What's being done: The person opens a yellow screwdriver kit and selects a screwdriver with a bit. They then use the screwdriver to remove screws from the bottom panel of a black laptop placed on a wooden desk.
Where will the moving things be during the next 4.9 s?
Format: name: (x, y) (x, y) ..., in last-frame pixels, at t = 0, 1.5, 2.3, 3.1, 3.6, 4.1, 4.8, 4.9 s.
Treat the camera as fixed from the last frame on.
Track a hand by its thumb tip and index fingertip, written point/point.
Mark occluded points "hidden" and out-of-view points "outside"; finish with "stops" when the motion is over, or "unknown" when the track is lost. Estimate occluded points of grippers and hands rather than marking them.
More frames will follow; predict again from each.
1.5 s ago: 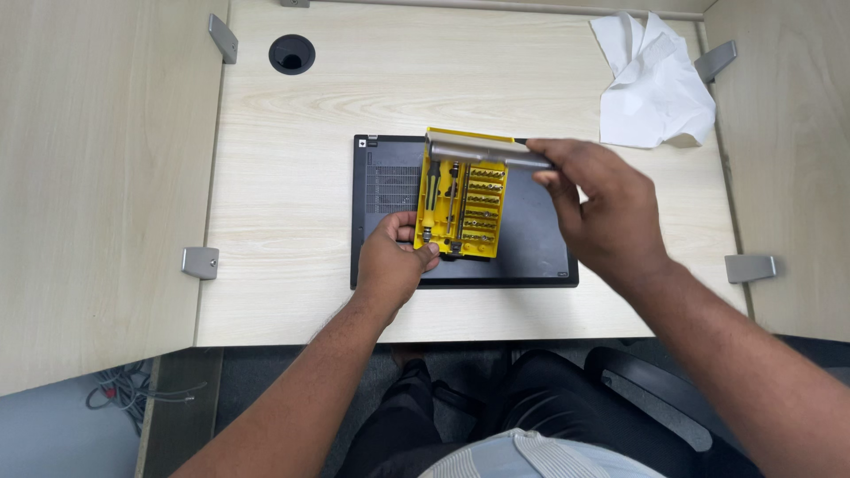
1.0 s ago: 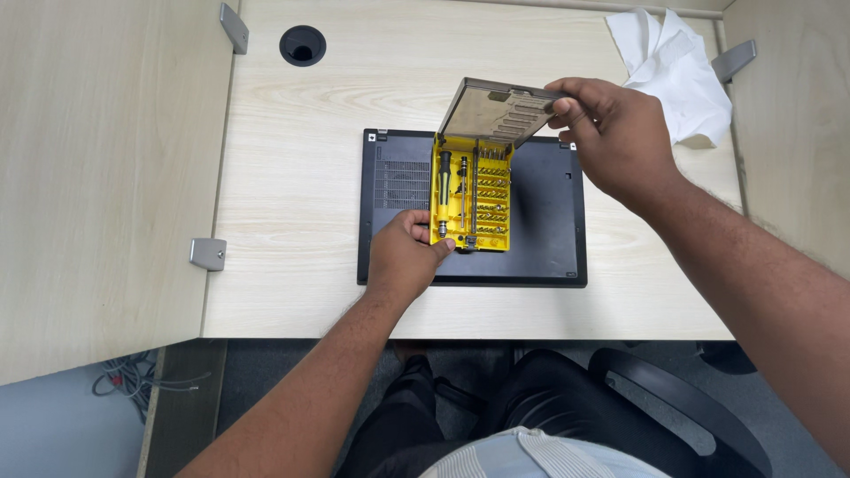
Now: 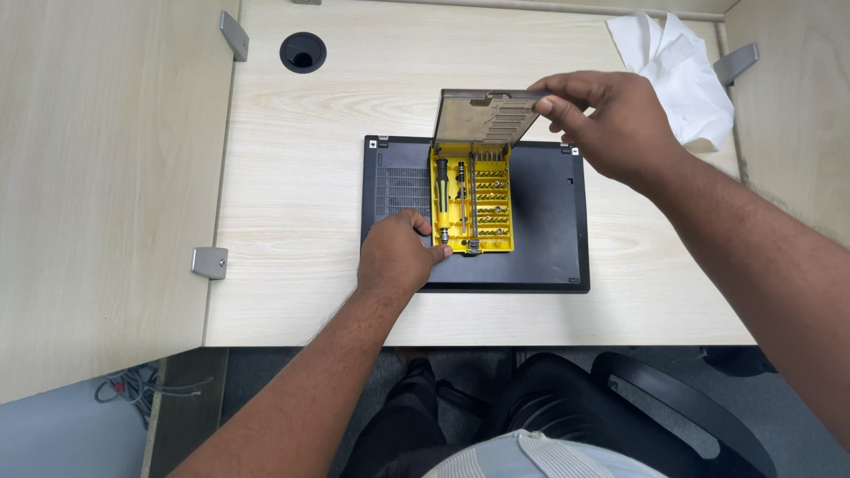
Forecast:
yellow screwdriver kit case with translucent lid: (471, 194) (474, 196) (473, 192) (478, 192) (478, 191) (483, 199) (494, 196) (495, 193)
left hand: (449, 255)/(428, 241) (453, 258)/(428, 245) (456, 261)/(425, 232) (487, 202)/(487, 172) (487, 203)/(488, 172) (482, 147)/(477, 130) (508, 190)/(504, 165) (506, 213)/(505, 181)
right hand: (540, 108)/(537, 95) (509, 165)/(512, 163) (505, 172)/(504, 159) (490, 193)/(507, 182) (488, 193)/(505, 174) (485, 191)/(508, 157) (447, 269)/(540, 212) (450, 269)/(538, 215)

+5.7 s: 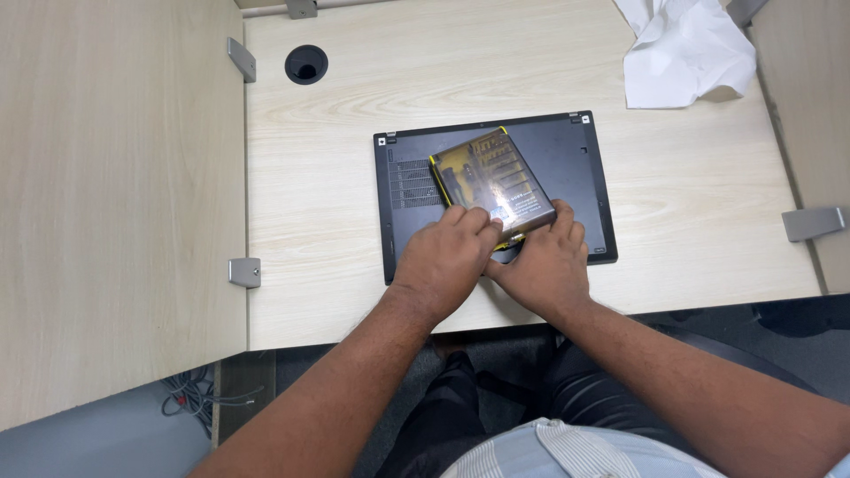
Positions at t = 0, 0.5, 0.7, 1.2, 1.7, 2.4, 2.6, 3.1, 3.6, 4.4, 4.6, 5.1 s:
yellow screwdriver kit case with translucent lid: (489, 186) (495, 187) (495, 191) (489, 191) (490, 193) (477, 187) (478, 190) (475, 193) stops
black and yellow screwdriver handle: (454, 203) (454, 203) (454, 203) (454, 203) (454, 203) (454, 203) (454, 203) (454, 203) (439, 204) (437, 200) (441, 192) (446, 168)
left hand: (482, 250)/(493, 222) (495, 215)/(494, 185) (489, 176)/(483, 148) (455, 102)/(443, 103) (452, 92)/(443, 95) (439, 98)/(406, 73) (426, 206)/(417, 197) (453, 261)/(435, 232) (451, 267)/(434, 233) (451, 265)/(437, 229) (450, 267)/(436, 231) (448, 272)/(435, 231)
right hand: (477, 263)/(543, 225) (473, 260)/(548, 198) (474, 264)/(549, 200) (476, 263)/(551, 199) (479, 265)/(548, 203) (504, 280)/(545, 204) (526, 283)/(545, 216) (510, 201)/(519, 200) (440, 213)/(483, 206) (439, 206)/(461, 221) (446, 199)/(464, 218) (453, 185)/(468, 200)

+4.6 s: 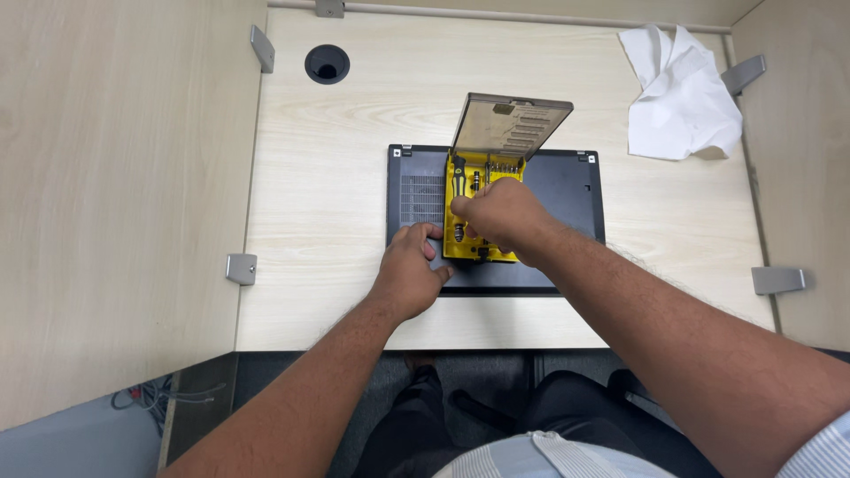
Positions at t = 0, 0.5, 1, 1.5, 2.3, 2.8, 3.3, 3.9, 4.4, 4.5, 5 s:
yellow screwdriver kit case with translucent lid: (485, 199) (486, 202) (486, 202) (486, 202) (473, 217) (472, 210) (480, 211) stops
black and yellow screwdriver handle: (458, 198) (469, 173) (501, 173) (525, 166) (570, 202) (587, 215) (602, 228) (582, 216) (602, 217) (623, 214) (614, 202)
left hand: (450, 276)/(440, 238) (448, 280)/(439, 239) (445, 281)/(433, 237) (447, 275)/(428, 242) (430, 263)/(422, 249) (430, 258)/(420, 245) (443, 259)/(433, 261) (442, 262)/(433, 263) (442, 257)/(433, 261) (441, 254)/(432, 256) (476, 156)/(453, 113)
right hand: (456, 208)/(470, 229) (466, 195)/(478, 211) (478, 200)/(498, 220) (496, 200)/(512, 216) (524, 229)/(531, 226) (535, 232)/(542, 233) (561, 241)/(556, 236) (556, 211)/(545, 224) (566, 213)/(556, 230) (588, 208)/(573, 224) (585, 188)/(574, 211)

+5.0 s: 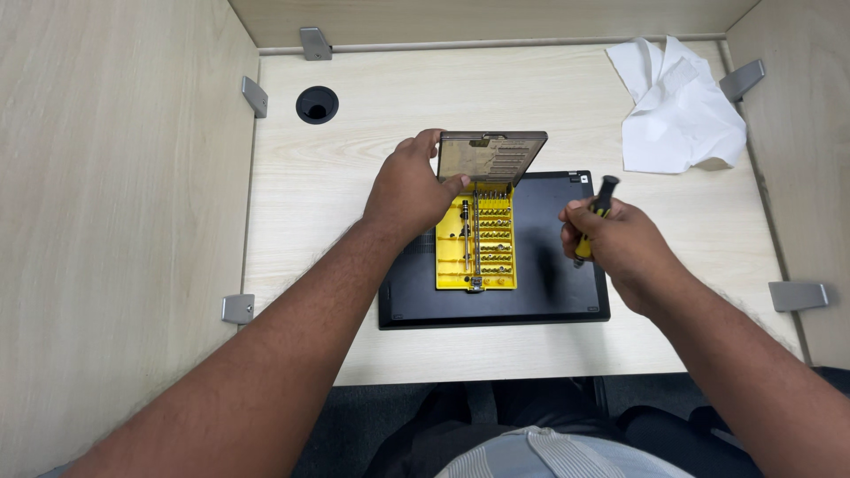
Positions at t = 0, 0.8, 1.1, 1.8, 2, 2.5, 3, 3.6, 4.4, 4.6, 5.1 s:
yellow screwdriver kit case with translucent lid: (475, 232) (475, 230) (476, 230) (479, 236) (480, 237) (482, 237) (476, 263) (512, 267) (536, 253) (535, 251) (526, 208)
black and yellow screwdriver handle: (595, 218) (562, 269) (557, 276) (563, 275) (561, 267) (558, 244) (548, 260) (632, 289) (689, 280) (686, 278) (682, 232)
left hand: (464, 180)/(438, 140) (444, 204)/(431, 203) (441, 248)/(425, 234) (447, 274)/(436, 264) (450, 277)/(439, 270) (448, 258)/(439, 256) (443, 290)/(440, 285) (466, 297)/(456, 291) (480, 288)/(467, 282) (478, 285)/(464, 279) (461, 222)/(470, 223)
right hand: (572, 202)/(565, 224) (531, 271)/(528, 287) (532, 276)/(533, 296) (536, 269)/(532, 283) (533, 263)/(530, 277) (527, 248)/(526, 256) (512, 264)/(520, 279) (570, 272)/(571, 282) (617, 270)/(619, 257) (615, 264)/(615, 261) (610, 214)/(601, 207)

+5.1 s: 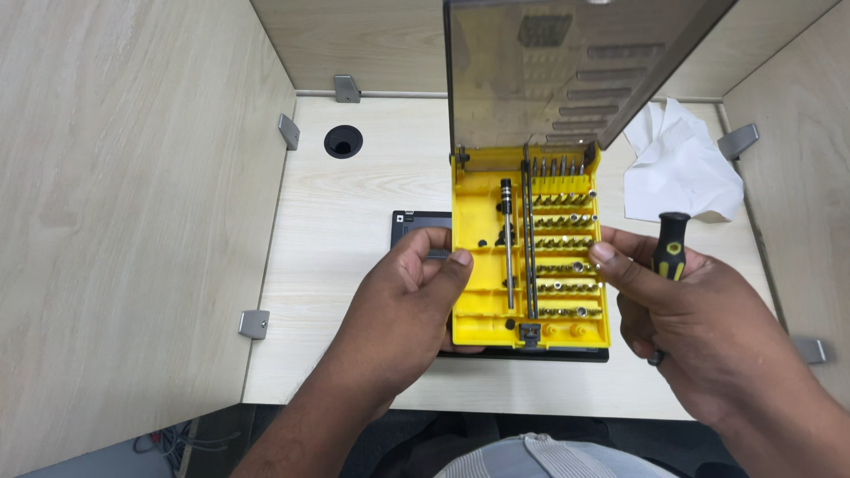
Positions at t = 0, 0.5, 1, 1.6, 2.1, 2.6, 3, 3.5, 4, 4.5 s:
yellow screwdriver kit case with translucent lid: (527, 243) (524, 194) (522, 185) (513, 198) (511, 191) (509, 194) (511, 194) (504, 194) (504, 196) (481, 198)
black and yellow screwdriver handle: (668, 272) (667, 221) (665, 216) (647, 229) (646, 223) (659, 199) (581, 193) (569, 199) (740, 52) (738, 133)
left hand: (467, 249)/(475, 252) (456, 199)/(469, 195) (451, 195)/(465, 184) (448, 205)/(454, 196) (443, 203)/(452, 192) (447, 199)/(456, 194) (447, 205)/(458, 194) (441, 205)/(453, 197) (445, 203)/(454, 202) (425, 210)/(440, 210)
right hand: (603, 252)/(596, 247) (603, 199)/(592, 201) (600, 194)/(584, 193) (587, 207)/(581, 204) (588, 202)/(586, 203) (586, 201)/(596, 185) (574, 209)/(550, 185) (565, 219)/(543, 188) outside (690, 78)/(660, 92)

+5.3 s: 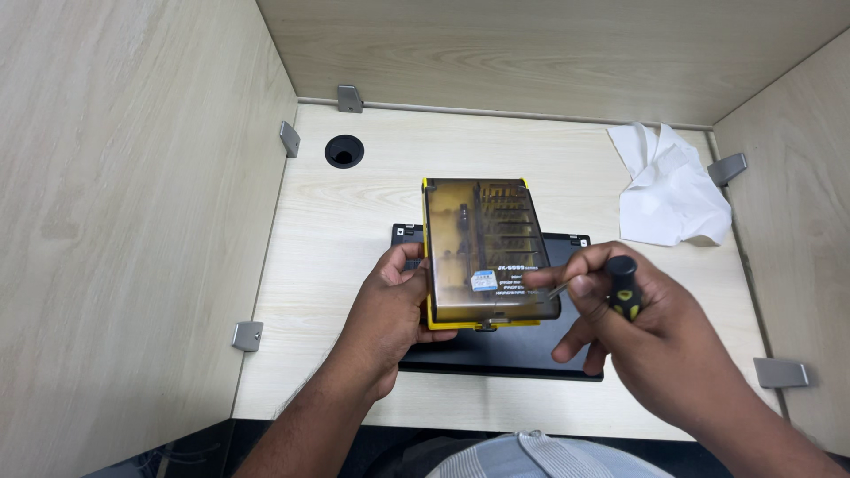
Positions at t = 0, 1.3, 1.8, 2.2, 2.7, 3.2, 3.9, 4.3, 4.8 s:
yellow screwdriver kit case with translucent lid: (487, 252) (390, 155) (420, 162) (414, 174) stops
black and yellow screwdriver handle: (624, 297) (688, 371) (682, 369) (673, 373) (587, 344) (577, 331) (577, 272) (610, 215) (588, 248)
small metal screwdriver bit: (556, 291) (627, 346) (622, 348) (610, 356) (530, 357) (508, 346) (495, 307) (520, 258) (480, 217)
left hand: (428, 260)/(438, 258) (356, 164)/(360, 164) (388, 168)/(385, 174) (372, 159)/(370, 161) (531, 363)/(523, 371) (514, 357)/(511, 366) (506, 322)/(494, 332) (524, 284)/(510, 290) (476, 230)/(515, 232)
right hand: (576, 279)/(576, 284) (643, 339)/(637, 346) (635, 337)/(631, 348) (627, 345)/(621, 353) (533, 344)/(543, 355) (532, 327)/(533, 340) (609, 228)/(561, 259) (668, 178)/(607, 201) (623, 254)/(607, 252)

